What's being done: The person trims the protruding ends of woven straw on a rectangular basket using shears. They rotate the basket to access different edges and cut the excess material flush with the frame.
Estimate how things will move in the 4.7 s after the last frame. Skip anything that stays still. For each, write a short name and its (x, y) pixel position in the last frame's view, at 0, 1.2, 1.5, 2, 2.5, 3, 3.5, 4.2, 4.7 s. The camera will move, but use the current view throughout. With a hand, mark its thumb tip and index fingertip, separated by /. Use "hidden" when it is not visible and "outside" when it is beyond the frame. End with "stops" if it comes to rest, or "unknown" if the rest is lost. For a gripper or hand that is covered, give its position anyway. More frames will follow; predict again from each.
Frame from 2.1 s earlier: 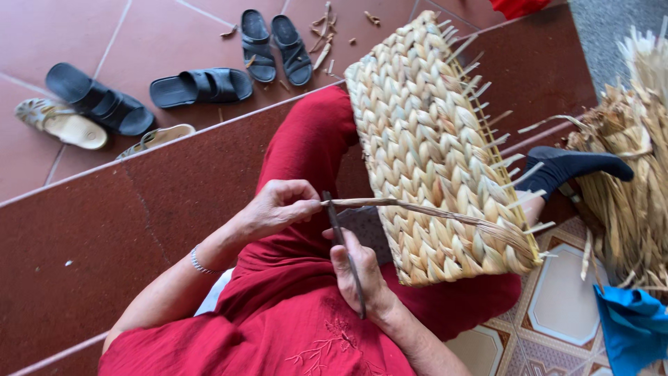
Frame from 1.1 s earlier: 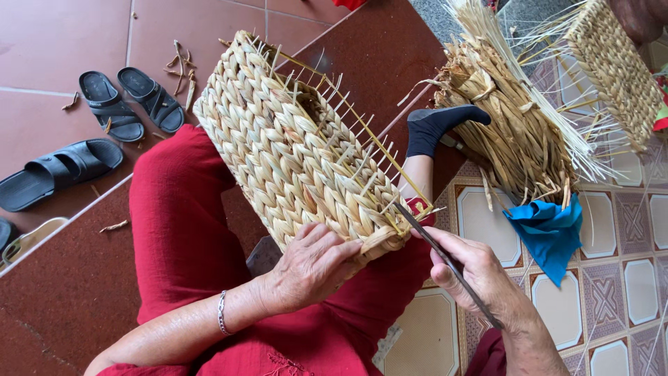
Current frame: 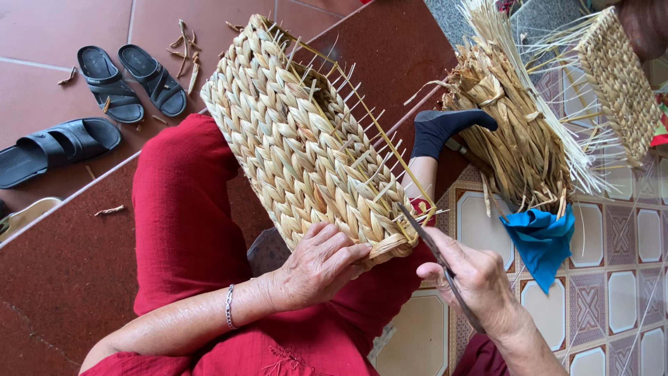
dark metal shears: (438, 259) (418, 233) (428, 224) (420, 215) (418, 211) (403, 187) (399, 187) (389, 166) (385, 169)
left hand: (359, 269)/(368, 247) (362, 268)/(368, 246) (361, 267)/(368, 244) (363, 264)/(368, 244) (347, 223)/(346, 191) (342, 224)/(348, 182) (341, 223)/(346, 180) (338, 203)/(339, 152) (338, 203)/(338, 153)
right hand: (417, 270)/(431, 224) (406, 242)/(421, 202) (410, 236)/(426, 201) (395, 215)/(406, 200) (399, 209)/(413, 199) (380, 188)/(397, 169) (373, 179)/(390, 172) (364, 169)/(386, 157) (364, 164)/(379, 158)

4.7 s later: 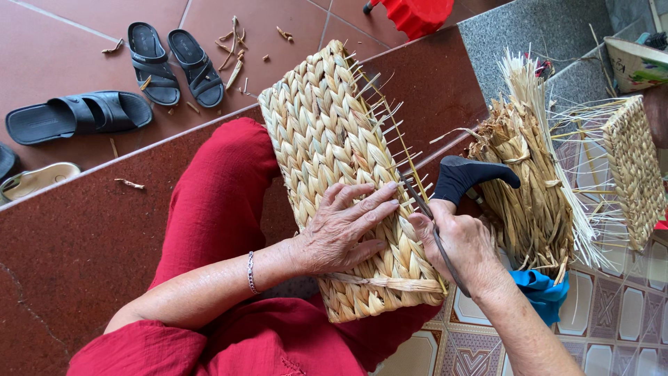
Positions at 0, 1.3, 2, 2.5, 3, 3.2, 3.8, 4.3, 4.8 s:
dark metal shears: (432, 226) (437, 208) (438, 207) (433, 204) (433, 200) (431, 205) (436, 197) (434, 203) (447, 248)
left hand: (379, 249)/(394, 203) (380, 224)/(383, 175) (382, 227)/(387, 176) (380, 221)/(389, 174) (379, 220)/(389, 175) (372, 219)/(384, 174) (366, 216)/(383, 178) (368, 215)/(385, 176) (326, 96)/(322, 69)
right hand: (414, 217)/(425, 212) (413, 205)/(433, 203) (414, 205)/(435, 204) (411, 194)/(425, 195) (414, 192)/(425, 196) (411, 197)/(424, 206) (412, 195)/(424, 191) (415, 195)/(425, 194) (415, 263)/(430, 233)

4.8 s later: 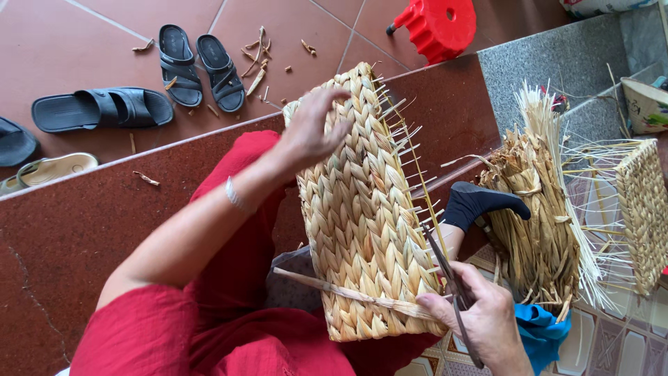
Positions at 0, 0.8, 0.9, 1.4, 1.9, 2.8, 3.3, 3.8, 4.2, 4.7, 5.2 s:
rectangular woven straw basket: (365, 207) (393, 221) (392, 227) (406, 247) (414, 245) (418, 245) (425, 248) (420, 251) (412, 243) stops
dark metal shears: (455, 287) (520, 266) (523, 272) (536, 301) (454, 295) (442, 270) (441, 262) (454, 264) (435, 257) (428, 245) (430, 247)
left hand: (347, 123)/(345, 96) (312, 169)/(298, 139) (306, 196)/(290, 165) (313, 199)/(302, 181) (412, 218)/(403, 219) (418, 225)/(411, 219) (404, 227)/(410, 225) (395, 160)/(413, 150) (374, 203)/(378, 197) (384, 205)/(386, 196) (382, 212)/(383, 203)
right hand: (422, 299)/(439, 269) (497, 277)/(513, 248) (498, 280)/(514, 253) (513, 299)/(534, 273) (429, 311)/(455, 277) (420, 285)/(449, 249) (418, 275)/(445, 237) (428, 281)/(454, 244) (415, 277)/(440, 240) (413, 266)/(434, 225) (409, 260)/(439, 225)

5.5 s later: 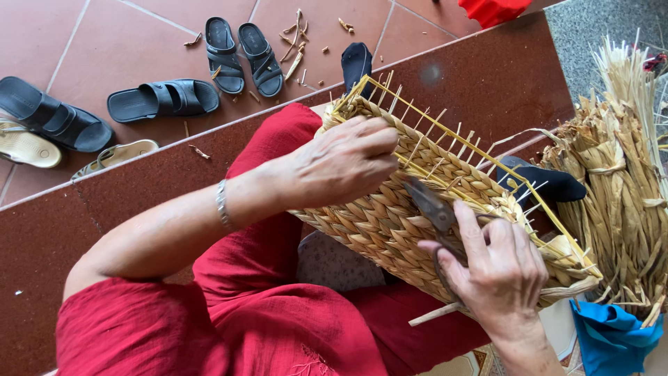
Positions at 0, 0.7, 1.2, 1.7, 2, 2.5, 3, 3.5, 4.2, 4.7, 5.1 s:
rectangular woven straw basket: (433, 204) (426, 209) (419, 206) (421, 205) (421, 205) (415, 199) (423, 208) (426, 205) (424, 205) (426, 201) (425, 198)
dark metal shears: (449, 225) (405, 218) (388, 214) (383, 217) (414, 224) (403, 222) (532, 271) (493, 222) (493, 225) (491, 210) (476, 200)
left hand: (382, 181)/(385, 172) (342, 174)/(340, 168) (340, 180)/(337, 176) (301, 130)/(299, 127) (233, 72)/(235, 67) (342, 134)/(342, 126) (335, 181)/(319, 119) (338, 177)/(316, 115) stops
right hand: (425, 245)/(459, 201) (394, 237)/(406, 196) (374, 228)/(380, 187) (365, 230)/(387, 190) (394, 242)/(420, 200) (386, 244)/(409, 197) (496, 293)/(534, 237) (465, 248)/(502, 194) (472, 249)/(503, 202) (462, 239)/(494, 184) (457, 227)/(480, 180)

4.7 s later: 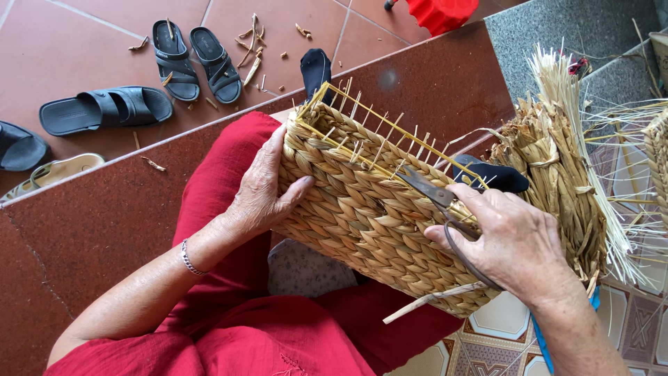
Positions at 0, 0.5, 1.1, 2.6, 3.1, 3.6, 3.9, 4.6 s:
dark metal shears: (451, 207) (438, 199) (424, 203) (432, 187) (419, 179) (418, 179) (417, 177) (423, 183)
right hand: (428, 235)/(452, 183) (422, 224)/(439, 180) (415, 216)/(429, 191) (401, 219)/(438, 172) (388, 205)/(423, 163) (389, 201)/(420, 160) (388, 203)/(418, 154) (396, 211)/(422, 159)

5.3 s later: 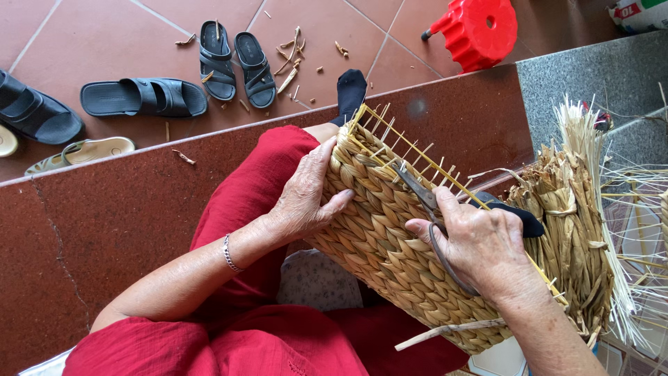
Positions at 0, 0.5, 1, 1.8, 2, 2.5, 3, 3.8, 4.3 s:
rectangular woven straw basket: (428, 234) (431, 233) (426, 229) (425, 222) (424, 222) (413, 221) stops
dark metal shears: (437, 211) (440, 195) (429, 191) (422, 171) (420, 171) (415, 185) (407, 179) stops
left hand: (349, 194)/(333, 136) (349, 194)/(334, 135) (349, 192)/(335, 133) (350, 188)/(334, 128) (349, 188)/(334, 127) (342, 158)/(336, 121) stops
right hand: (413, 226)/(440, 190) (414, 219)/(443, 171) (403, 207)/(435, 180) (396, 188)/(416, 152) (398, 190)/(420, 155) (401, 210)/(410, 153) (393, 203)/(405, 153) (384, 206)/(404, 150) (386, 204)/(403, 150)

